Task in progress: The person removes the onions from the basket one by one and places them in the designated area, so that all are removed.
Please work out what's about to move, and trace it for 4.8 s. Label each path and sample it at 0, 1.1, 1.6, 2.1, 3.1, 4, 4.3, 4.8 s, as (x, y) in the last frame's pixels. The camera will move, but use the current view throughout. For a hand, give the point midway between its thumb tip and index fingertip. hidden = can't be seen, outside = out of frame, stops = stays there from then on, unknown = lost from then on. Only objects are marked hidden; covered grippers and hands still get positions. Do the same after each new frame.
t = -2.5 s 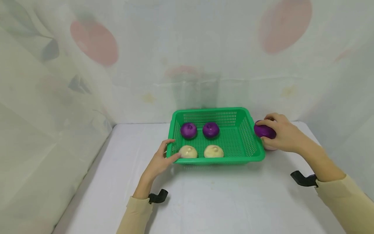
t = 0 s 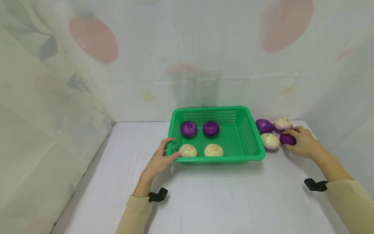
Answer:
right hand: (281, 141) (280, 141) (284, 136) (279, 132) (260, 139) (250, 142) stops

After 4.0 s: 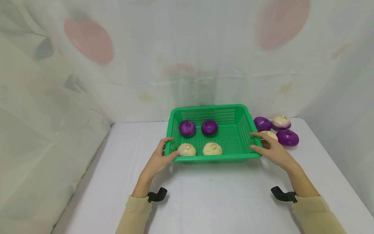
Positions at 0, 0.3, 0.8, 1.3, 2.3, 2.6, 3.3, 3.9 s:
left hand: (171, 145) (171, 145) (171, 146) (171, 145) (166, 141) (174, 138) (191, 128) (201, 117)

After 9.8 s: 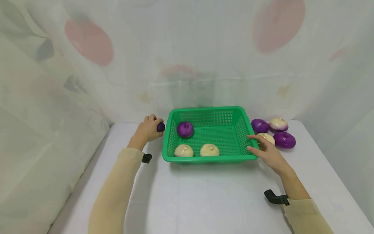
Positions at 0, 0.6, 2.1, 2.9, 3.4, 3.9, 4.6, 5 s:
left hand: (158, 127) (161, 131) (158, 120) (178, 122) (187, 131) (189, 139) (186, 147) (186, 148)

